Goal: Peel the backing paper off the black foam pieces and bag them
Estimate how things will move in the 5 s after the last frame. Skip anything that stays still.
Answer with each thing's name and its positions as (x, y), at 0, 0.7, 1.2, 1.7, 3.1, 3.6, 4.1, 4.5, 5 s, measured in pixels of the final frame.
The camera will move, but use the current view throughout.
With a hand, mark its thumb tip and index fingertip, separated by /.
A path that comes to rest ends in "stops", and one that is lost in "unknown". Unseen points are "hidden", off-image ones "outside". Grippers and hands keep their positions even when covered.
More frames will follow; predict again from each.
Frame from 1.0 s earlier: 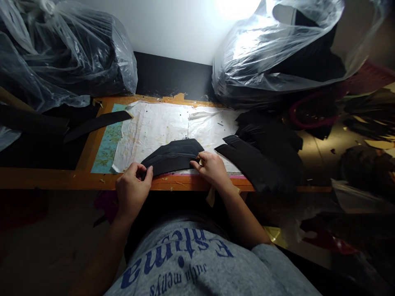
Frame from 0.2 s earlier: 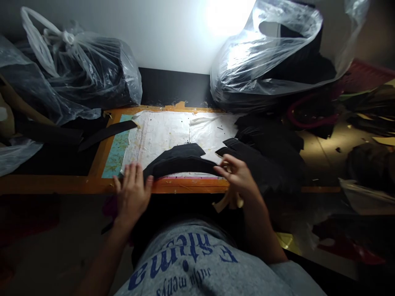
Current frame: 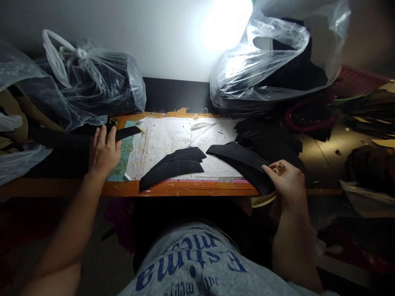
black adhesive foam strip: (117, 134) (183, 187) (192, 236) (135, 240) (180, 171) (175, 164) (171, 168) (170, 165) (168, 166)
bunch of tan backing paper: (267, 196) (218, 209) (208, 233) (244, 225) (210, 187) (203, 180) (201, 181) (198, 180) (197, 182)
left hand: (125, 143)/(117, 131) (165, 182)/(176, 172) (188, 206)/(192, 208) (136, 198)/(139, 189) (156, 199)/(147, 196) (152, 184)/(145, 185) (149, 186)/(141, 187) (147, 183)/(138, 183) (147, 184)/(139, 182)
right hand: (261, 166)/(270, 169) (192, 186)/(195, 186) (199, 200)/(200, 201) (234, 197)/(231, 189) (209, 166)/(215, 172) (204, 165)/(207, 168) (200, 167)/(204, 170) (197, 166)/(199, 169) (196, 165)/(198, 169)

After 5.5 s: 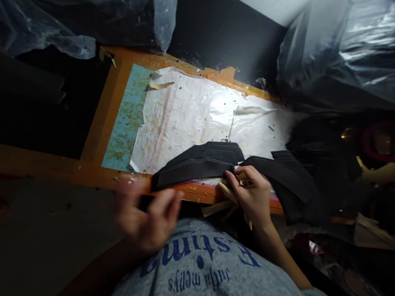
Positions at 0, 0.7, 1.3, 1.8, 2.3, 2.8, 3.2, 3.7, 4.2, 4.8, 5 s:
black adhesive foam strip: (193, 171) (198, 169) (205, 171) (209, 173) (278, 184) hidden hidden hidden hidden hidden hidden
curved black panel: (191, 165) (197, 165) (202, 164) (206, 165) (279, 180) (278, 183) stops
black adhesive foam strip: hidden hidden hidden hidden hidden outside (70, 144) outside (231, 260) (198, 206) (207, 210)
bunch of tan backing paper: (227, 200) (232, 213) (265, 223) (261, 222) (281, 239) (264, 246) (237, 249) (251, 286) (275, 219) (234, 240) (232, 228)
left hand: (184, 196)/(183, 184) (194, 194)/(179, 167) (191, 189)/(187, 167) (174, 180)/(182, 174) (208, 195)/(219, 193) (81, 124)/(87, 99) (99, 136)/(118, 130) (215, 245)/(248, 262) (167, 205)/(166, 195) (164, 193)/(160, 182) (164, 188)/(161, 180)
right hand: (228, 171)/(233, 177) (226, 171)/(240, 176) (216, 190)/(222, 165) (229, 182)/(233, 171) (303, 207)/(308, 196) (266, 206)/(258, 199) (221, 210)/(217, 204) (235, 267)/(231, 246) (346, 204)/(315, 203) (208, 279)/(220, 223) (199, 257)/(200, 226)

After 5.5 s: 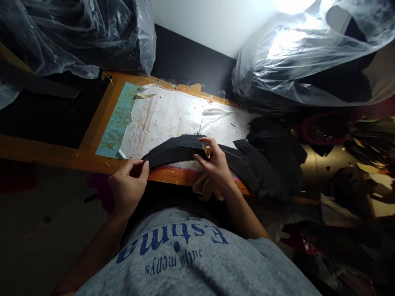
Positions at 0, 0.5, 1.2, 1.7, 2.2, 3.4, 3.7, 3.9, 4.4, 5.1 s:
black adhesive foam strip: (173, 155) (170, 155) (169, 157) (177, 153) (239, 158) (240, 159) (240, 159) (240, 159) (240, 159) hidden
curved black panel: (173, 149) (173, 149) (170, 152) (178, 148) (242, 155) stops
black adhesive foam strip: (46, 86) (46, 86) (46, 86) (46, 86) (48, 87) (194, 223) (183, 177) (170, 174) (163, 167) (172, 150)
bunch of tan backing paper: (207, 185) (205, 185) (200, 182) (203, 189) (253, 205) (216, 224) (236, 194) (251, 191) (210, 195) (206, 178)
left hand: (147, 162)/(144, 163) (144, 164)/(142, 166) (147, 161)/(133, 163) (164, 175)/(157, 154) (70, 96)/(71, 94) (193, 196)/(205, 202) (148, 176)/(143, 175) (143, 168)/(130, 168) (138, 167)/(123, 168) (148, 161)/(143, 164)
right hand: (195, 154)/(199, 142) (192, 155)/(194, 143) (183, 161)/(175, 149) (194, 155)/(198, 148) (261, 176)/(264, 169) (211, 201)/(207, 197) (265, 166)/(253, 170) (267, 168)/(263, 167) (196, 178)/(204, 179) (199, 144)/(206, 149)

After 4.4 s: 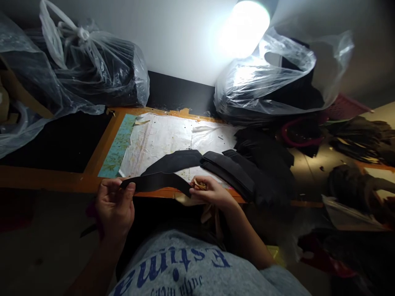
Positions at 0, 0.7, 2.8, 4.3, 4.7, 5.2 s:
black adhesive foam strip: (157, 181) (165, 163) (265, 206) hidden hidden hidden
curved black panel: (172, 162) (172, 162) (245, 193) hidden hidden hidden
black adhesive foam strip: hidden hidden hidden hidden (163, 159) (194, 198)
bunch of tan backing paper: (204, 204) (200, 189) (287, 236) hidden hidden hidden
left hand: (135, 183)/(121, 185) (145, 178)/(141, 182) unknown
right hand: (188, 189)/(197, 190) (191, 158)/(197, 162) (283, 221)/(274, 212) (173, 202)/(169, 194) (181, 201)/(179, 193) (207, 231)/(206, 226)

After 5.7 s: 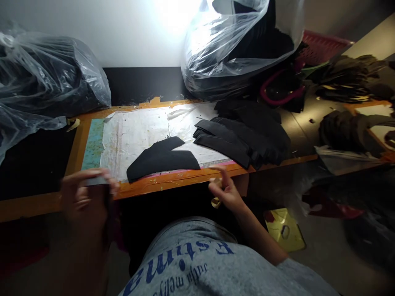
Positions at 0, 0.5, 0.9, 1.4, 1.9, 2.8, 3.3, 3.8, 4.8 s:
black adhesive foam strip: (102, 197) (170, 173) (166, 165) (169, 165) (170, 165) (169, 164) (219, 135) stops
curved black panel: (164, 163) (164, 163) (164, 163) (164, 163) (168, 157) (167, 159) (220, 131) stops
left hand: (106, 180)/(115, 165) (160, 180)/(155, 158) (147, 164)/(146, 161) (150, 167)/(151, 161) (157, 172)/(153, 157) outside unknown
right hand: (209, 183)/(208, 172) (190, 167)/(194, 172) (185, 157)/(189, 160) (188, 157)/(191, 161) (187, 159)/(194, 160) (195, 157)/(196, 153) (233, 143)/(235, 138) (226, 155)/(223, 155) (184, 153)/(187, 156)

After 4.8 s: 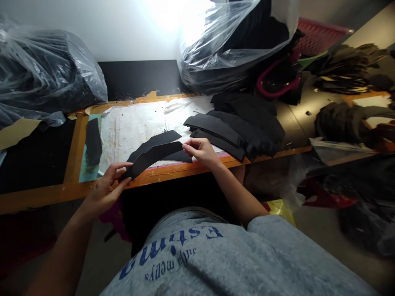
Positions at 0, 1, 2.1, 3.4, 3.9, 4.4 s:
black adhesive foam strip: (153, 154) (114, 179) (161, 157) (168, 156) (174, 140) (217, 127)
curved black panel: (170, 156) (170, 156) (170, 156) (168, 151) (174, 137) (218, 123)
black adhesive foam strip: (93, 141) (93, 141) (93, 141) (93, 141) (80, 135) (68, 130)
tan backing paper strip: hidden (211, 185) (195, 162) (193, 164) (211, 169) (207, 180)
left hand: (131, 180)/(130, 164) (107, 161)/(105, 156) (140, 164)/(137, 160) (172, 166)/(169, 148) unknown
right hand: (180, 145)/(183, 149) (204, 161)/(207, 162) (181, 149)/(189, 152) (177, 153)/(181, 149) (199, 141)/(201, 137) (190, 159)/(191, 158)

